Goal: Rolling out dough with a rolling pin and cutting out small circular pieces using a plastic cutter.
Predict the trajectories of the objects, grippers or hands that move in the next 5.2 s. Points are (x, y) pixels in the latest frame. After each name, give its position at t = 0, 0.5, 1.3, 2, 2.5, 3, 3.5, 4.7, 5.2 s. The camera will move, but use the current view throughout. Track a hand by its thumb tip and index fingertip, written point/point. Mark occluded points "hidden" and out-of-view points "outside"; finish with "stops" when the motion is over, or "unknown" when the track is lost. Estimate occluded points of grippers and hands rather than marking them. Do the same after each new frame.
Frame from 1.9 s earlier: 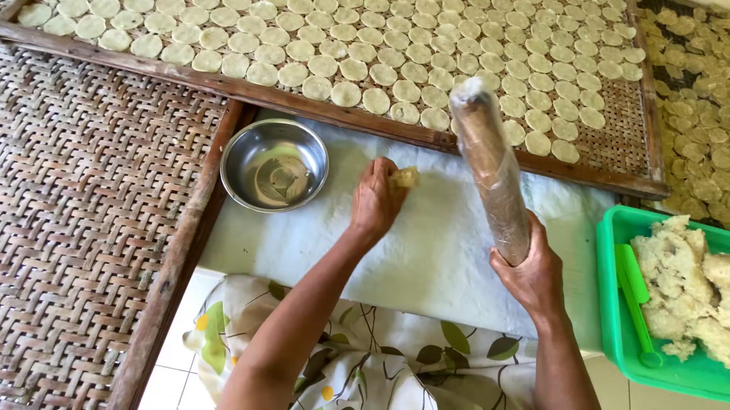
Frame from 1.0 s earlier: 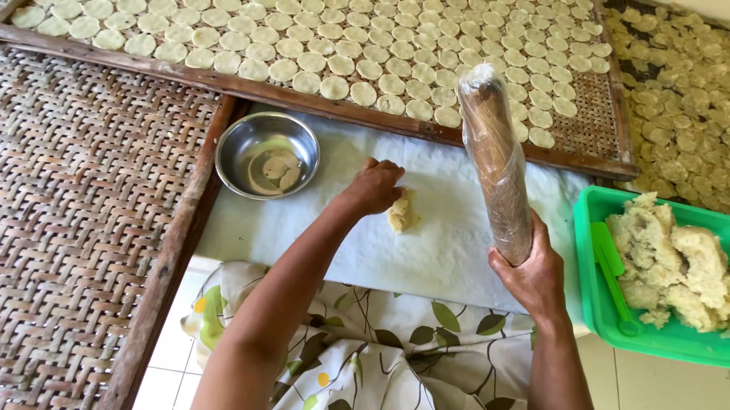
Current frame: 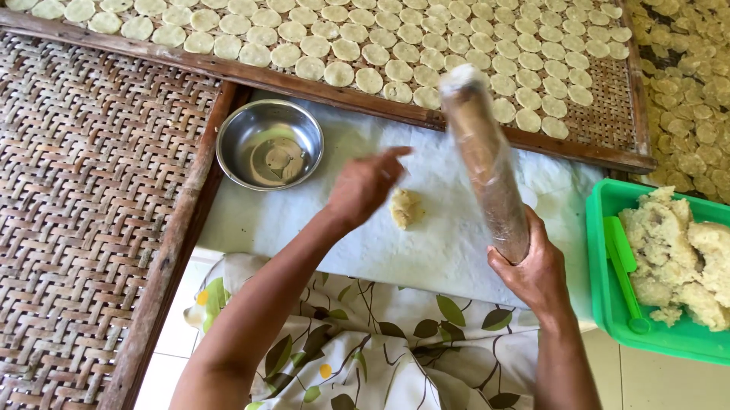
plastic-wrapped wooden rolling pin: (487, 166) (407, 213) (398, 210) (409, 236) (417, 192) (405, 198) (411, 196) (401, 221) (407, 202)
left hand: (405, 190)/(413, 153) (386, 186)/(376, 183) (372, 187)/(368, 155) (377, 220)/(376, 178) (385, 158)/(388, 144) (371, 166)/(371, 138) (380, 157)/(399, 112) (375, 214)/(360, 185) (355, 221)/(364, 185)
right hand: (489, 250)/(521, 201) (451, 245)/(438, 199) (456, 192)/(443, 168) (443, 267)/(451, 224) (446, 225)/(459, 186) (436, 226)/(454, 184) (461, 180)/(449, 158) (464, 210)/(457, 180) (455, 219)/(447, 177)

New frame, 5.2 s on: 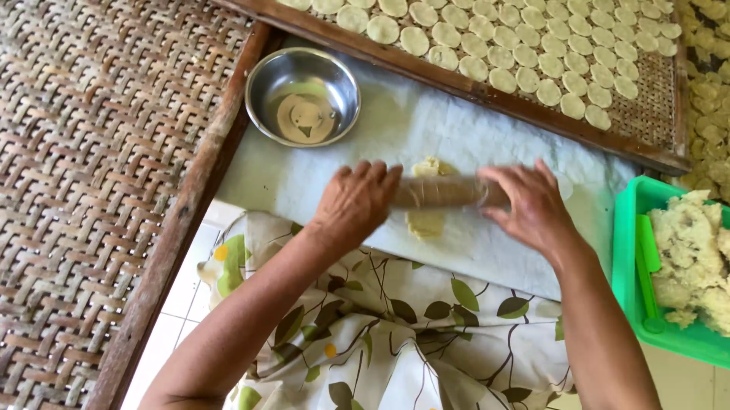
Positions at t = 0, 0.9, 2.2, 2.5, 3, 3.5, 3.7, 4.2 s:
plastic-wrapped wooden rolling pin: (436, 192) (432, 179) (436, 197) (436, 204) (437, 218) (450, 206) (436, 233) (438, 223)
left hand: (380, 206)/(395, 171) (418, 170)/(398, 125) (415, 206)/(397, 169) (413, 222)/(402, 179) (403, 242)/(408, 200) (405, 224)/(400, 177) (401, 245)/(392, 198) (398, 195)/(385, 193)
right hand: (481, 216)/(481, 171) (460, 147)/(454, 135) (484, 168)/(471, 141) (487, 185)/(481, 156) (489, 225)/(496, 188) (488, 245)/(499, 197) (471, 268)/(483, 221) (459, 242)/(478, 207)

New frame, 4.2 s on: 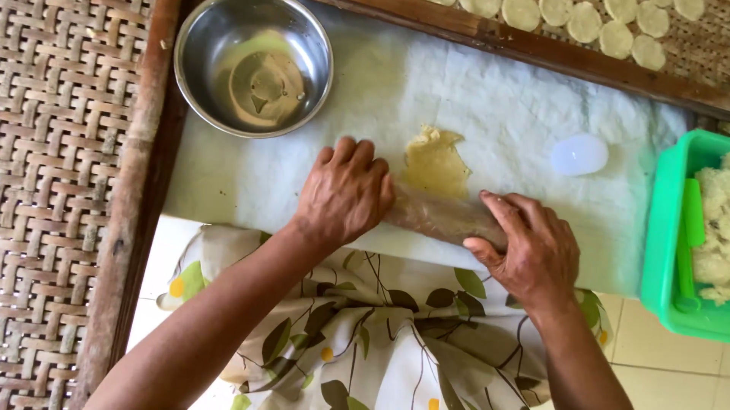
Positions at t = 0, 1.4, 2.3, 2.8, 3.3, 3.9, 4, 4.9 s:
plastic-wrapped wooden rolling pin: (438, 215) (439, 214) (454, 171) (435, 173) (443, 176) (439, 179) (438, 181) (437, 198)
left hand: (390, 182)/(375, 177) (397, 207)/(380, 157) (437, 117)/(463, 87) (420, 135)/(438, 87) (434, 118)/(469, 68) (418, 140)/(427, 86) (416, 141)/(419, 89) (417, 173)/(402, 128)
right hand: (462, 239)/(487, 194) (505, 216)/(498, 170) (484, 221)/(503, 166) (467, 220)/(482, 167) (497, 172)/(499, 137) (506, 168)/(492, 136) (506, 169)/(491, 137) (507, 188)/(489, 155)

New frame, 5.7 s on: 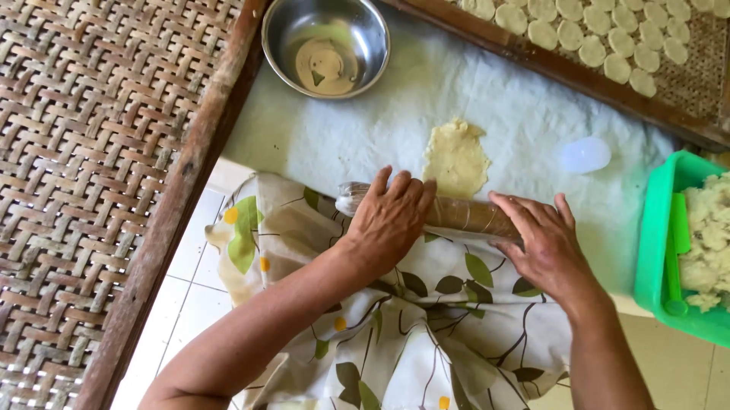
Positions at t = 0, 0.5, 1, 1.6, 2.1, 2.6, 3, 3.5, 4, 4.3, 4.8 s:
plastic-wrapped wooden rolling pin: (449, 213) (450, 129) (455, 124) (471, 134) (466, 132) stops
left hand: (426, 227)/(427, 178) (417, 162)/(420, 105) (413, 156)/(424, 87) (457, 178)/(452, 171) (449, 164)/(440, 169) (441, 165)/(435, 174) (444, 165)/(440, 172) (444, 162)/(435, 169) (447, 163)/(439, 164) (444, 165)/(435, 170) (452, 164)/(454, 150)
right hand: (496, 248)/(494, 195) (502, 151)/(485, 100) (501, 155)/(495, 97) (507, 157)/(504, 102) (502, 151)/(497, 101) stops

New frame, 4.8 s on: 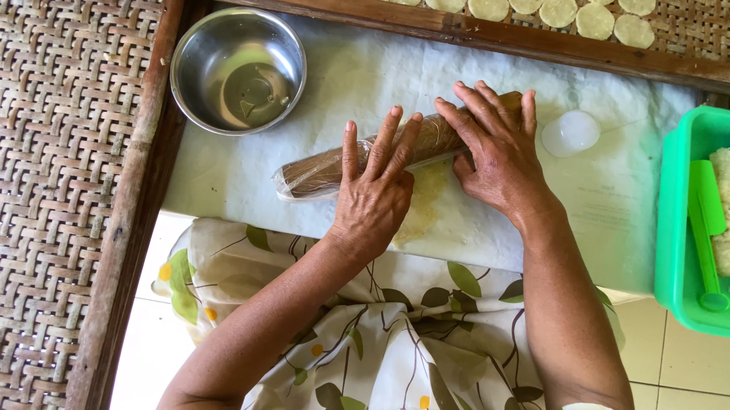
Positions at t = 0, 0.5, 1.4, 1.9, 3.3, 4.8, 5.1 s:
plastic-wrapped wooden rolling pin: (403, 143) (403, 143) (403, 144) (403, 144) (403, 144) (449, 103) (460, 83)
tiny dough scrap: hidden hidden (436, 174) (433, 165) outside (545, 119) (545, 119)
left hand: (401, 179)/(404, 163) (407, 172)/(408, 154) (411, 174)/(413, 167) (414, 178)/(416, 166) (390, 180)/(410, 158) (377, 180)/(371, 130) (386, 176)/(382, 128)
right hand: (464, 158)/(440, 104) (463, 157)/(441, 101) (482, 138)/(452, 90) (439, 178)/(436, 145) outside outside (583, 132)/(570, 114)

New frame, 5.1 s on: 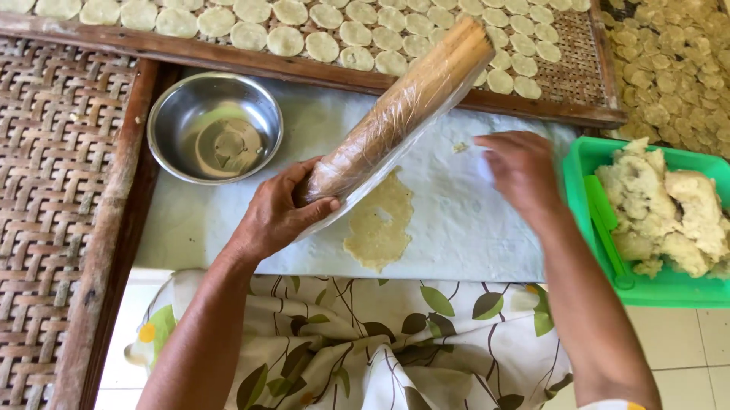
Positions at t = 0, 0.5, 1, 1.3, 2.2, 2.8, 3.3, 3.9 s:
plastic-wrapped wooden rolling pin: (391, 118) (399, 123) (403, 129) (405, 132) (404, 136) (384, 175) (378, 167) (394, 181)
small translucent plastic cutter: (487, 166) (487, 166) (487, 166) (487, 166) (506, 163) (545, 149) stops
tiny dough scrap: (459, 147) (537, 149) (615, 150) (610, 152) hidden hidden hidden hidden
left hand: (336, 205)/(324, 162) (342, 205)/(329, 164) (346, 211)/(334, 166) (345, 211)/(333, 167) (341, 211)/(333, 163) (367, 181)/(361, 160) (350, 135)/(335, 105) (358, 167)/(340, 124)
right hand: (487, 156)/(476, 142) (504, 140)/(501, 131) (624, 155)/(614, 134) (621, 149)/(619, 144) (508, 171)/(503, 147) (420, 201)/(403, 150) (422, 131)/(410, 118) (426, 155)/(418, 134)

